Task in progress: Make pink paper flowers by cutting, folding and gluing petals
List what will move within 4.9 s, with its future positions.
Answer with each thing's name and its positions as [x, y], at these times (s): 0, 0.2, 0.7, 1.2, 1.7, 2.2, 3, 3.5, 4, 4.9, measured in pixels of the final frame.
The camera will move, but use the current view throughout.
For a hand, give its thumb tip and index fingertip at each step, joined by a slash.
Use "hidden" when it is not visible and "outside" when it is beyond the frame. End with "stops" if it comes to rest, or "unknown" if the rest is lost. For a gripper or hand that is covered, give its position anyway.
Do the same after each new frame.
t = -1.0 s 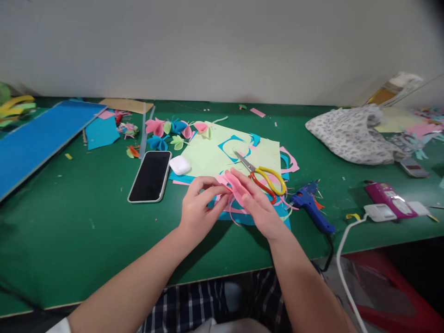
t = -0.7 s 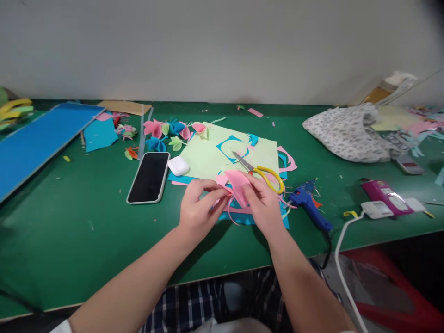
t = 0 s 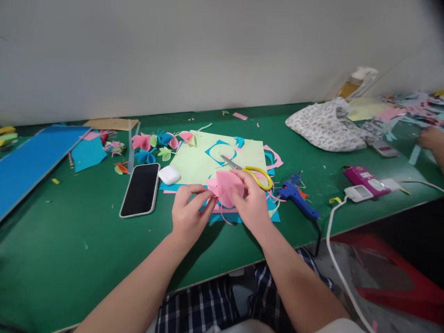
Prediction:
blue hot glue gun: [295, 194] [295, 194] [295, 194] [299, 190] [293, 213] [278, 222] stops
left hand: [212, 196]/[214, 195] [210, 194]/[211, 192] [209, 194]/[211, 192] [210, 194]/[212, 194] [207, 196]/[210, 196] [206, 200]/[210, 200] [207, 200]/[210, 201] [207, 200]/[211, 201] [205, 200]/[210, 202] [203, 201]/[210, 203]
right hand: [237, 186]/[234, 171] [242, 195]/[233, 186] [265, 193]/[258, 182] [298, 194]/[307, 188] [310, 226]/[270, 220] [295, 234]/[261, 233] [295, 232]/[261, 240] [295, 230]/[261, 236] [298, 235]/[262, 237] [290, 235]/[263, 244]

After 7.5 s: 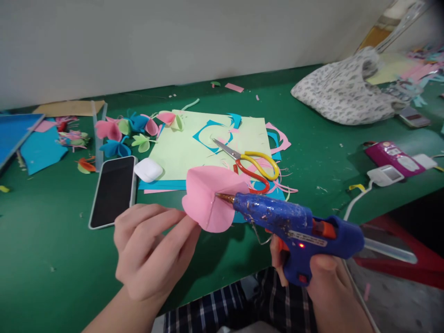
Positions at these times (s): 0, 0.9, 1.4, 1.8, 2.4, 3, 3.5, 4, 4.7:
pink paper flower: [212, 198] [211, 198] [211, 195] [209, 190] [223, 196] [216, 200] stops
blue hot glue gun: [300, 229] [302, 231] [315, 237] [324, 178] [297, 182] stops
left hand: [194, 211]/[194, 221] [193, 212]/[193, 222] [190, 210]/[195, 216] [192, 202]/[192, 201] [202, 213]/[202, 218] [209, 213]/[210, 217] [209, 215]/[210, 218] [209, 215]/[211, 217] [214, 214]/[212, 216]
right hand: [322, 260]/[269, 237] [329, 259]/[278, 252] [364, 275]/[277, 250] [312, 188]/[320, 179] [250, 215]/[239, 203] [239, 222]/[225, 212] [236, 228]/[218, 214] stops

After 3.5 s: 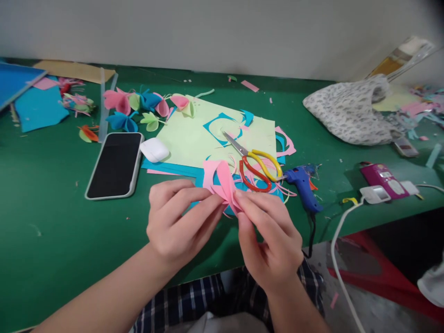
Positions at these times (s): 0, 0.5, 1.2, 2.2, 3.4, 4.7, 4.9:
pink paper flower: [226, 187] [226, 185] [227, 187] [228, 189] [234, 189] [242, 194] [245, 197]
left hand: [218, 201]/[222, 203] [218, 202]/[223, 202] [222, 202]/[223, 202] [223, 201]/[228, 201] [233, 212]/[234, 214] [227, 206]/[229, 214] [225, 205]/[230, 211]
right hand: [245, 216]/[235, 199] [243, 216]/[235, 200] [245, 215]/[237, 200] [245, 211]/[237, 199] [246, 214]/[239, 206] [258, 214]/[253, 197] [254, 202]/[258, 191]

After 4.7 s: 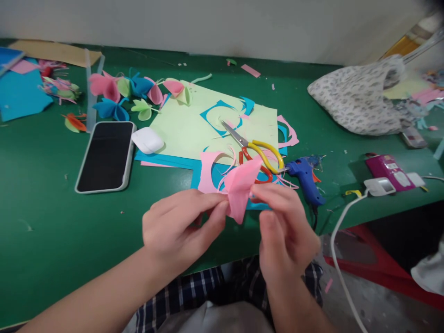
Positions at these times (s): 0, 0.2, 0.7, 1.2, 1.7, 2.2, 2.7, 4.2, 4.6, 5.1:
pink paper flower: [241, 187] [245, 191] [244, 192] [245, 196] [244, 194] [246, 206] [250, 219] [247, 215] [246, 204] [248, 198]
left hand: [224, 200]/[227, 208] [223, 199]/[228, 205] [221, 196]/[225, 187] [225, 200]/[234, 198] [224, 198]/[232, 197] [222, 206]/[236, 207] [229, 217]/[247, 223] [223, 215]/[236, 214] [225, 208]/[236, 204] [229, 206]/[237, 195]
right hand: [258, 208]/[253, 190] [254, 196]/[258, 184] [249, 197]/[256, 191] [250, 203]/[252, 197] [250, 202]/[253, 196] [267, 201]/[276, 205] [281, 198]/[290, 199] [285, 203]/[294, 199] [279, 192]/[277, 192] [254, 207]/[276, 182]

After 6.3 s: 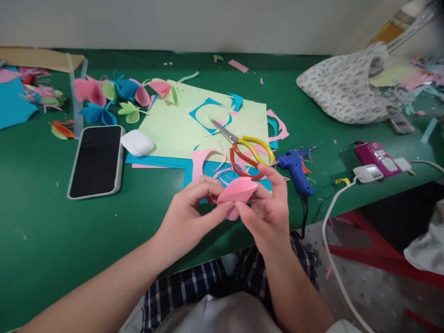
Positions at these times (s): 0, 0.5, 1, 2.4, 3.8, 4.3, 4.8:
pink paper flower: [236, 195] [234, 194] [231, 195] [239, 192] [222, 141] [214, 87] [232, 115]
left hand: [231, 203]/[231, 205] [229, 201]/[228, 202] [229, 204]/[229, 205] [225, 199]/[226, 200] [203, 164]/[211, 159] [191, 104]/[204, 88] [216, 135]/[226, 131]
right hand: [237, 204]/[259, 171] [241, 202]/[264, 170] [239, 204]/[263, 171] [244, 199]/[270, 164] [245, 169]/[259, 141] unknown

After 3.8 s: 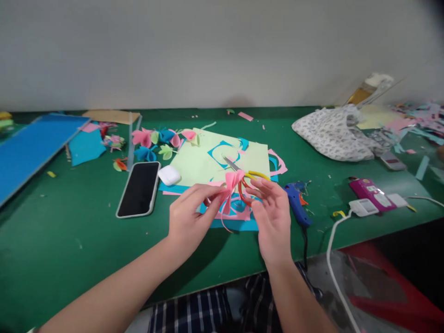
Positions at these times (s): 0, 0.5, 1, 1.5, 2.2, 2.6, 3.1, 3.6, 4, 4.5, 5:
pink paper flower: [234, 181] [233, 164] [241, 173] [240, 177] [244, 177] [244, 177] [238, 181] [231, 168] [234, 162] [240, 159] [246, 159]
left hand: [221, 197]/[226, 193] [221, 169]/[229, 165] [232, 182]/[237, 181] [230, 178]/[237, 175] [236, 184]/[239, 160] [232, 193]/[245, 149] [235, 183]/[241, 144] [229, 175]/[241, 144] [228, 174]/[230, 136] [226, 173]/[222, 135] [229, 181]/[235, 175]
right hand: [249, 201]/[258, 182] [216, 198]/[233, 132] [226, 205]/[241, 147] [232, 204]/[241, 151] [238, 198]/[245, 154] [238, 199]/[245, 154] [227, 207]/[233, 159] [242, 174]/[242, 180] [246, 170]/[245, 176] [254, 168]/[251, 172] [260, 168]/[257, 170]

